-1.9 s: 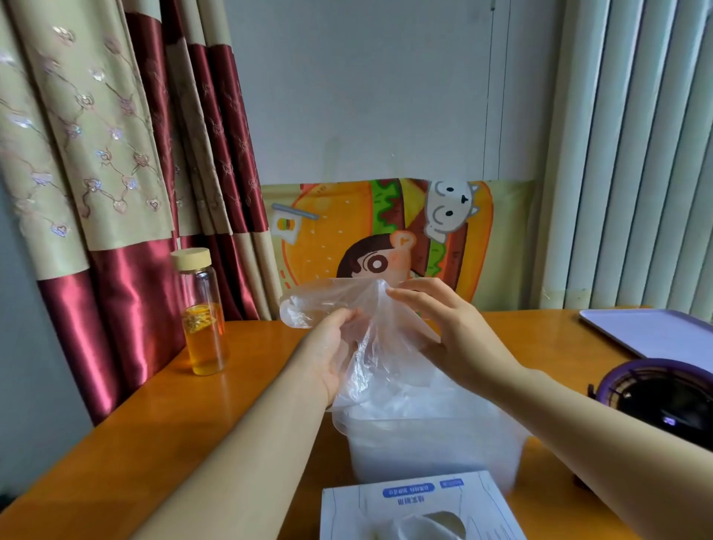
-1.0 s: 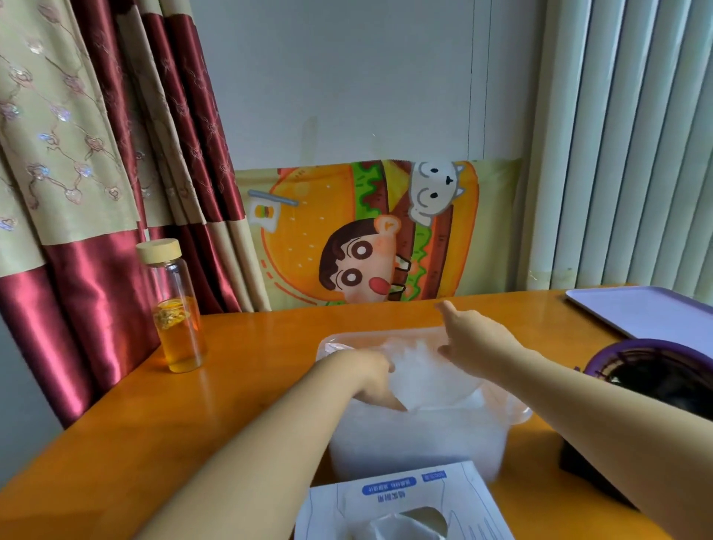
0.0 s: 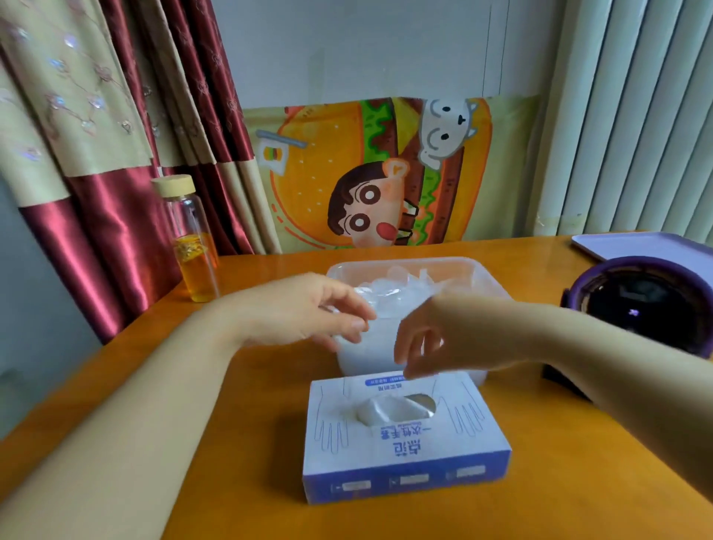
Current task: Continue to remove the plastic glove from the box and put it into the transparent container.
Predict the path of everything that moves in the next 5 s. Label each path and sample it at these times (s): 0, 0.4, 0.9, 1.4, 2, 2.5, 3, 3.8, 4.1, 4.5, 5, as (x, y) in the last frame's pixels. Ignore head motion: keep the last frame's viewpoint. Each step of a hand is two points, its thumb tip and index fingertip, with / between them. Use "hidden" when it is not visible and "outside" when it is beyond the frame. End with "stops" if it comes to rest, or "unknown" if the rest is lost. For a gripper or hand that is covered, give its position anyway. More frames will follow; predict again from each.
clear plastic glove: (390, 410) (386, 410) (409, 382) (425, 372) (384, 298) (379, 285) (419, 297) (398, 305) stops
clear plastic glove: hidden hidden hidden hidden (383, 414) (383, 414) (383, 414) (383, 414) (383, 414) (373, 417) (395, 398)
left hand: (366, 324)/(380, 317) (402, 433)/(392, 372) (405, 438)/(395, 379) (422, 325)/(395, 272) (356, 254)/(366, 255) (294, 250)/(288, 219) (404, 331)/(409, 298) (381, 285)/(391, 272) (398, 425)/(395, 367) (403, 442)/(392, 375) (403, 444)/(391, 380)
right hand: (397, 371)/(388, 361) (402, 391)/(407, 396) (447, 315)/(439, 321) (396, 295)/(390, 317) (404, 281)/(388, 275) (423, 273)/(423, 231) (423, 269)/(412, 249) (398, 313)/(392, 306) (385, 419)/(379, 399) (377, 398)/(387, 412) (419, 342)/(418, 360)

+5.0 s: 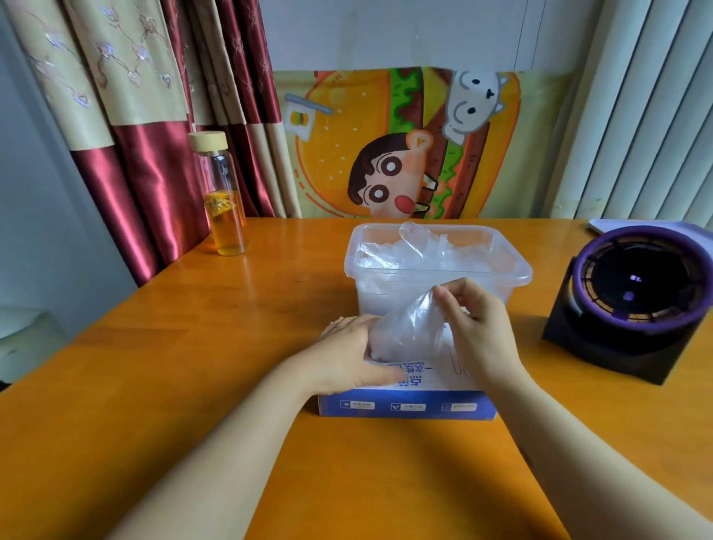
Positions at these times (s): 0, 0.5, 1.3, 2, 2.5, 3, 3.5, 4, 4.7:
clear plastic glove: (408, 331) (402, 333) (404, 320) (408, 313) (425, 296) (466, 232) (446, 190) (414, 165) (362, 147)
clear plastic glove: hidden hidden hidden hidden hidden (398, 310) (390, 326) stops
left hand: (411, 373)/(403, 323) (411, 351)/(409, 335) (409, 322)/(415, 306) (410, 290)/(391, 278) (416, 339)/(398, 331) (406, 335)/(390, 309) (416, 103)/(448, 173) (388, 137)/(424, 126) (324, 149)/(349, 146)
right hand: (432, 287)/(431, 303) (411, 303)/(406, 303) (412, 274)/(417, 283) (416, 262)/(403, 293) (457, 236)/(437, 263) (511, 134)/(476, 167) (421, 118)/(391, 161) (467, 118)/(455, 120) (389, 115)/(402, 13)

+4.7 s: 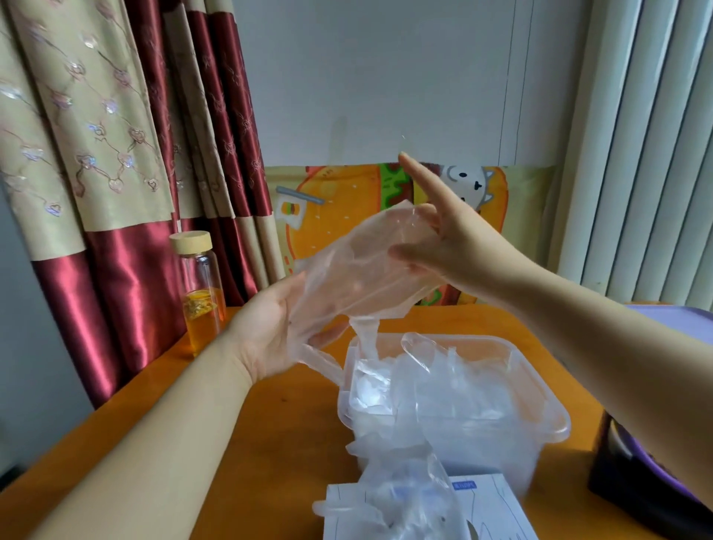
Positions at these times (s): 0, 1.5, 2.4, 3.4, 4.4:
clear plastic glove: (359, 278) (417, 402) (472, 409) hidden hidden
clear plastic glove: (401, 484) (401, 484) (408, 504) (435, 396) (413, 373)
left hand: (314, 274)/(343, 273) (409, 381)/(415, 378) (433, 415)/(438, 431) (360, 396)/(376, 406) (371, 312)/(385, 288)
right hand: (388, 246)/(398, 147) (466, 415)/(452, 371) outside/(414, 485) (476, 356)/(509, 333) (454, 359)/(439, 332)

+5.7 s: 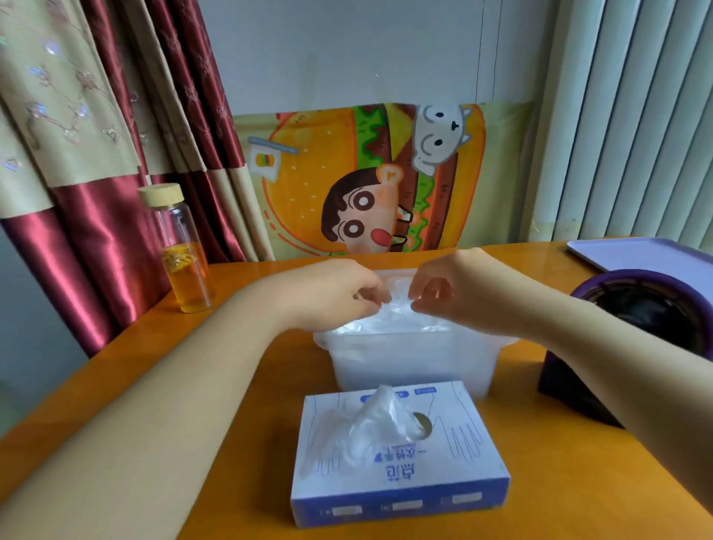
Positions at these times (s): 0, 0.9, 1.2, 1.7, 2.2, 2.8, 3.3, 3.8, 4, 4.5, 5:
clear plastic glove: (373, 425) (360, 398) (366, 396) (379, 379) (357, 311) (359, 311) (376, 283) (348, 300) (369, 285) (416, 307) (411, 320)
left hand: (379, 304)/(395, 299) (344, 325)/(354, 337) (371, 337)/(379, 354) (353, 327)/(366, 346) (298, 254)/(324, 265) (285, 271)/(309, 263) (294, 302)/(310, 298) (295, 260)/(301, 241) (289, 248)/(301, 234) (383, 340)/(394, 297) (380, 342)/(402, 314)
right hand: (408, 305)/(403, 295) (361, 449)/(383, 417) (344, 386)/(385, 415) (361, 380)/(372, 387) (371, 399)/(380, 406) (382, 364)/(393, 356) (381, 241)/(354, 219) (347, 261)/(309, 221) (407, 268)/(378, 223) (453, 316)/(444, 294) (429, 351)/(412, 303)

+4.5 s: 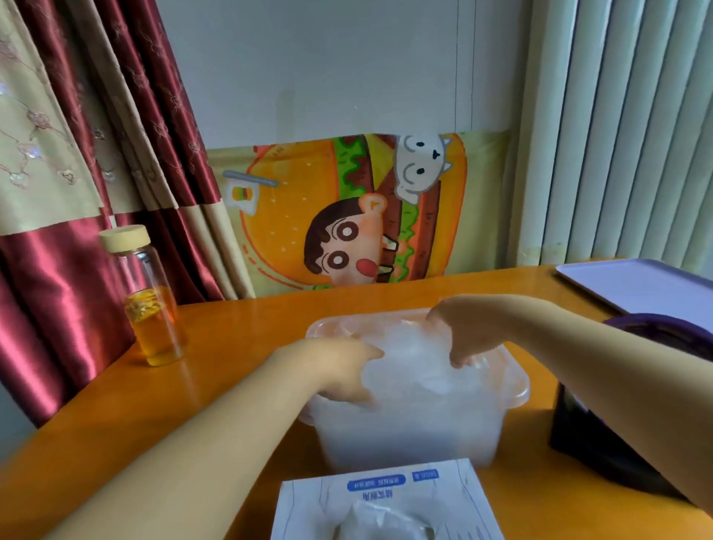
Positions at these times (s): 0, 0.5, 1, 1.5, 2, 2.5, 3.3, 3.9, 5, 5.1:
clear plastic glove: (410, 356) (405, 369) (399, 366) (397, 393) hidden hidden hidden hidden hidden hidden
clear plastic glove: (379, 523) (379, 523) (379, 523) (379, 523) (370, 522) (332, 490) (324, 476) (340, 480) (363, 472) (381, 464)
left hand: (375, 399)/(384, 344) (371, 399)/(395, 361) (382, 395)/(382, 368) (398, 508)/(405, 448) (344, 483)/(358, 490) (321, 471)/(325, 485) (312, 476)/(323, 492) (328, 484)/(329, 440) (340, 488)/(353, 463) (353, 494)/(368, 479)
right hand: (451, 367)/(439, 338) (427, 408)/(405, 348) (433, 391)/(404, 357) (400, 529)/(378, 469) (398, 488)/(400, 520) (397, 482)/(411, 516) (359, 493)/(356, 481) (356, 472)/(349, 437) (388, 408)/(380, 410) (404, 400)/(385, 399)

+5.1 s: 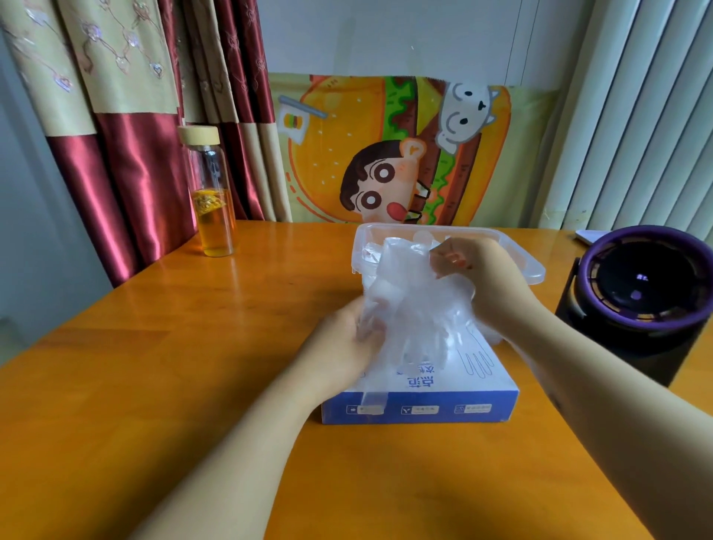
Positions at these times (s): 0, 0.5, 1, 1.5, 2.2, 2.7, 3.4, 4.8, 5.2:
clear plastic glove: (414, 312) (402, 306) (443, 249) (470, 204) (408, 198) (408, 239) (430, 269) (432, 250) (432, 250)
left hand: (396, 316)/(407, 310) (369, 266)/(366, 238) (416, 340)/(399, 361) (417, 196)/(388, 147) (374, 157)/(375, 156) (311, 177)/(313, 171) (399, 284)/(425, 267) (414, 344)/(408, 308) (399, 322)/(403, 327)
right hand: (444, 258)/(427, 259) (432, 281)/(419, 279) (473, 213)/(465, 222) (481, 138)/(468, 161) (440, 157)/(453, 156) (455, 237)/(440, 205) (450, 247)/(438, 229) (418, 331)/(419, 332) (413, 344)/(434, 351)

